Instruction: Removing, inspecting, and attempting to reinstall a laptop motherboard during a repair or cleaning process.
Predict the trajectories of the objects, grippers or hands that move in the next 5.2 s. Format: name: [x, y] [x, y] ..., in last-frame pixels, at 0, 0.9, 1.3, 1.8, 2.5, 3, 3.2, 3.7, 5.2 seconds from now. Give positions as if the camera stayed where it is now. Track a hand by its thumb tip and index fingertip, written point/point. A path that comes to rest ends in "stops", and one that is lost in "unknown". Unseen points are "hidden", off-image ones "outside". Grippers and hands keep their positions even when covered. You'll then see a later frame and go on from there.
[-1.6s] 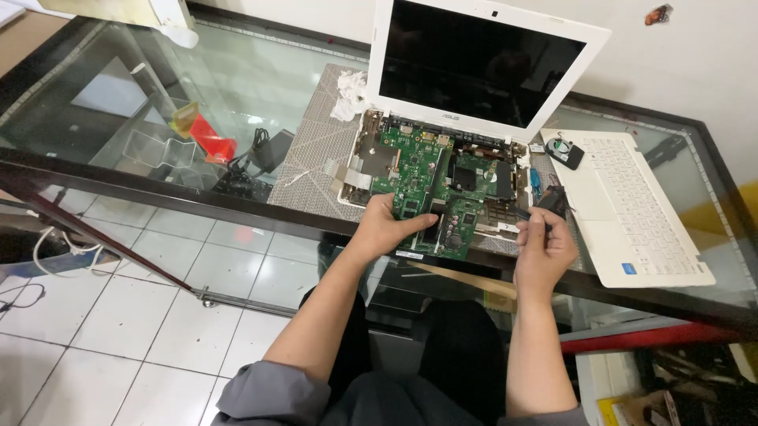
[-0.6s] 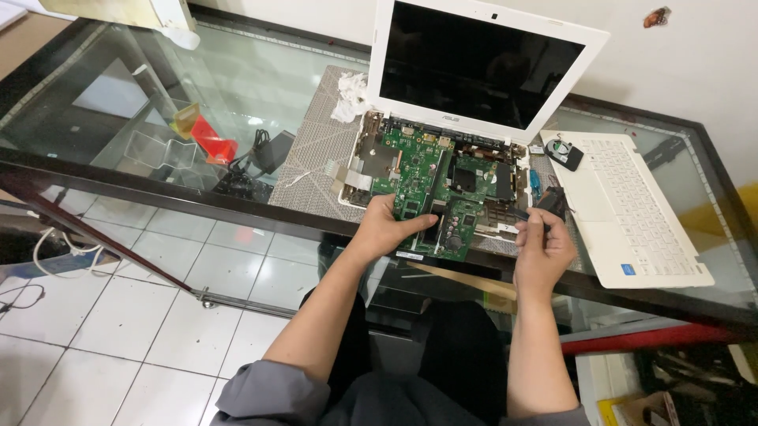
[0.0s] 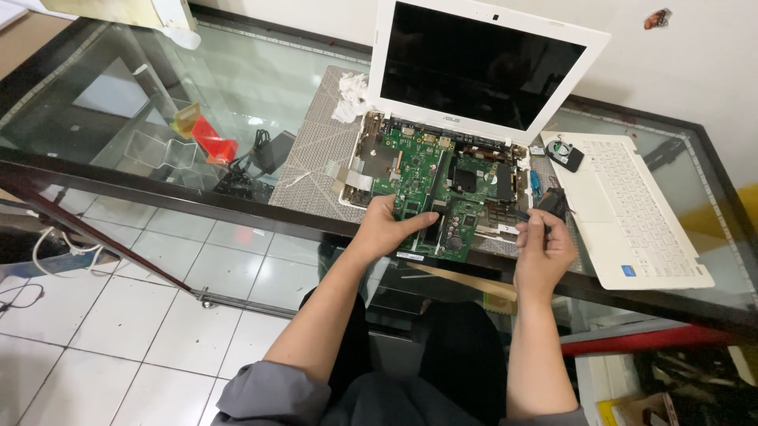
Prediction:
left hand: [426, 222]/[416, 219] [418, 197]/[403, 223] [418, 201]/[409, 223] [418, 198]/[408, 223] [419, 198]/[405, 225] stops

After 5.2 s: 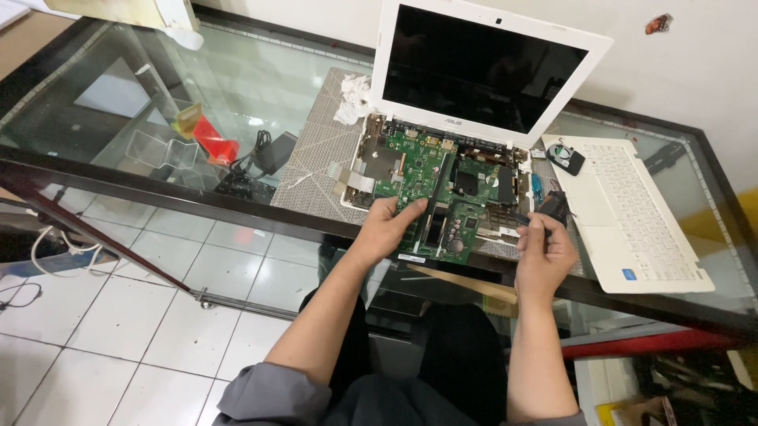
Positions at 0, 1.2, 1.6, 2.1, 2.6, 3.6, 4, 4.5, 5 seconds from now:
left hand: [423, 205]/[413, 225] [420, 205]/[413, 224] [418, 204]/[414, 221] [420, 206]/[416, 221] [420, 210]/[418, 222] [425, 215]/[417, 225] stops

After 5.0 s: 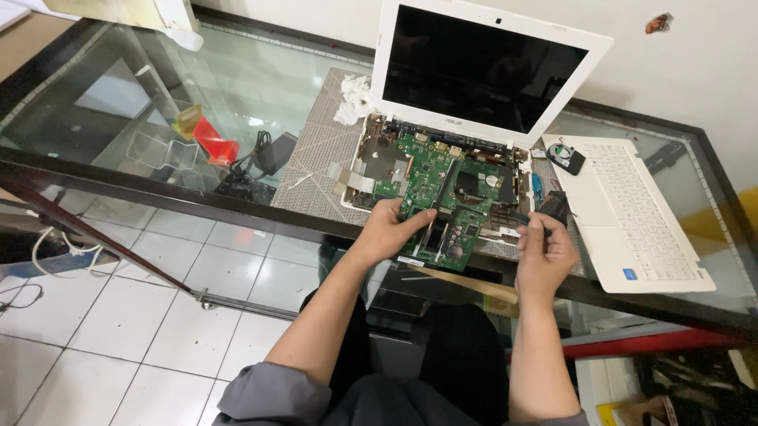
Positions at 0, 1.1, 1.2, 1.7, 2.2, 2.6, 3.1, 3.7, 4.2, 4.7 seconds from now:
green laptop motherboard: [438, 202] [430, 190] [430, 192] [372, 191] [386, 195] [401, 190] [450, 207] [457, 214] [450, 209] [449, 210]
small black brush: [529, 222] [475, 196] [475, 196] [554, 196] [540, 182] [547, 182] stops
left hand: [426, 221]/[420, 228] [439, 208]/[446, 208] [438, 207]/[444, 208] [384, 196]/[387, 203] [391, 201]/[396, 208] [405, 200]/[413, 209] [459, 220]/[468, 229] [442, 211]/[430, 214] [434, 206]/[433, 206] [434, 207]/[433, 208]
right hand: [536, 220]/[530, 214] [497, 187]/[486, 181] [495, 187]/[484, 180] [546, 187]/[539, 185] [525, 179]/[532, 175] [509, 181]/[502, 176] [492, 188]/[494, 222] [479, 196]/[496, 227] [458, 214]/[471, 197] [459, 214]/[471, 199]

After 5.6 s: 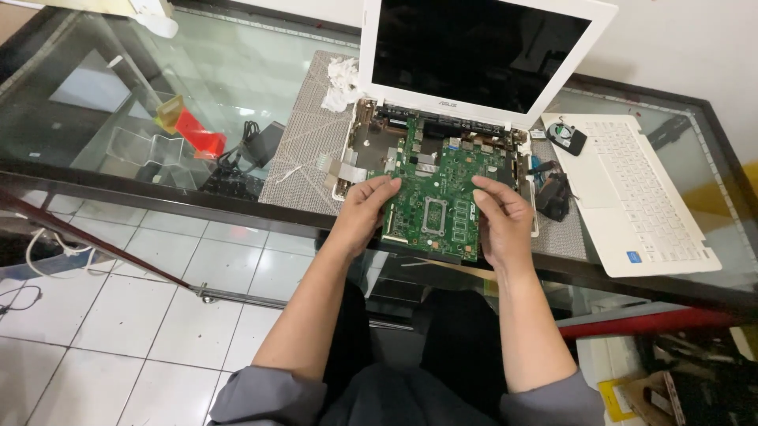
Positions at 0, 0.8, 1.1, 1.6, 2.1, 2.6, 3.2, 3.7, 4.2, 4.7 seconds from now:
green laptop motherboard: [441, 198] [452, 198] [454, 195] [465, 196] [467, 198] [462, 200] [461, 192] [440, 191] [449, 199] [422, 187]
left hand: [398, 183]/[396, 198] [462, 252]/[467, 221] [455, 221]/[465, 222] [450, 214]/[459, 207] [452, 218]/[463, 209] [445, 216]/[455, 204] [466, 201]/[472, 189] [438, 191]/[440, 183] [453, 203]/[460, 196] [435, 206]/[413, 168]
right hand: [473, 191]/[477, 174] [489, 192]/[477, 185] [497, 187]/[489, 175] [495, 214]/[553, 159] [489, 209]/[544, 159] [495, 196]/[523, 172] [488, 199]/[519, 174] [464, 197]/[488, 184] [461, 204]/[469, 195] [463, 200]/[469, 191]

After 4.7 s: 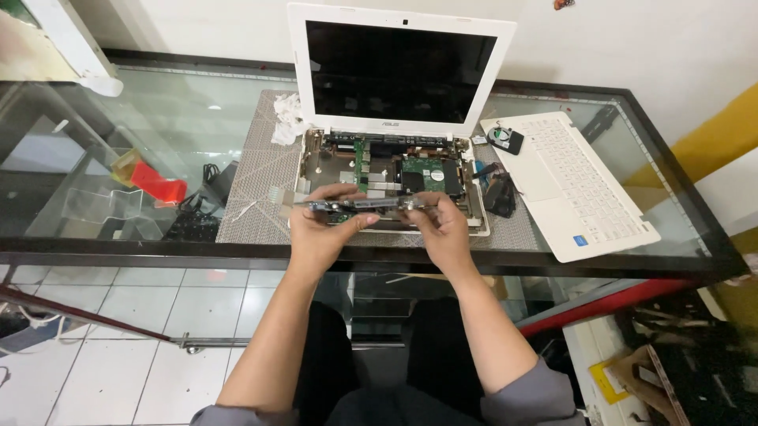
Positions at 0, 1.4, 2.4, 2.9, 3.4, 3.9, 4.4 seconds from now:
green laptop motherboard: [370, 205] [365, 222] [368, 226] stops
small black brush: [486, 170] hidden [457, 234] [429, 242] [408, 245] [406, 241] [401, 242]
left hand: [381, 221]/[356, 189] [357, 230]/[357, 212] [355, 230]/[358, 213] [359, 231]/[358, 216] stops
right hand: [411, 211]/[416, 202] [486, 178]/[480, 168] [472, 233]/[467, 222] [431, 245]/[438, 236] [409, 246]/[416, 239] [406, 233]/[410, 237] [403, 239]/[403, 243]

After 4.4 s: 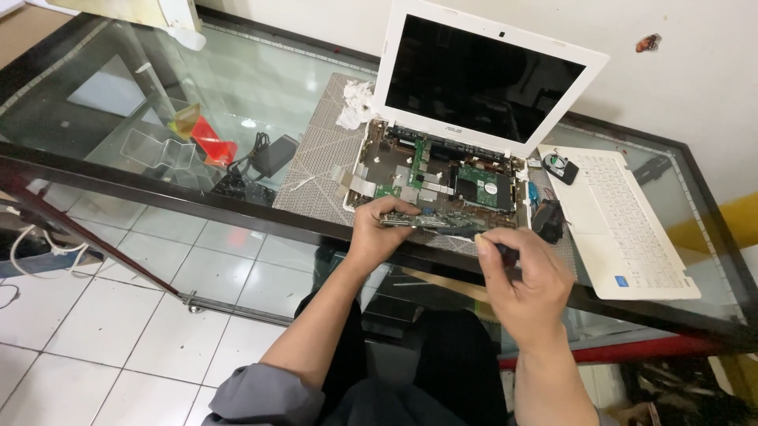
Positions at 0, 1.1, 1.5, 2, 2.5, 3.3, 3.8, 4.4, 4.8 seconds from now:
small black brush: [486, 239] [489, 241] [466, 247] [477, 242] [492, 241] [558, 228] [541, 228] stops
right hand: [482, 237]/[480, 242] [484, 235]/[485, 240] [456, 241]/[458, 244] [472, 236]/[471, 240] [485, 233]/[483, 239] [561, 224]/[562, 221] [543, 227]/[545, 221] [538, 229]/[540, 223] [532, 228]/[543, 221]

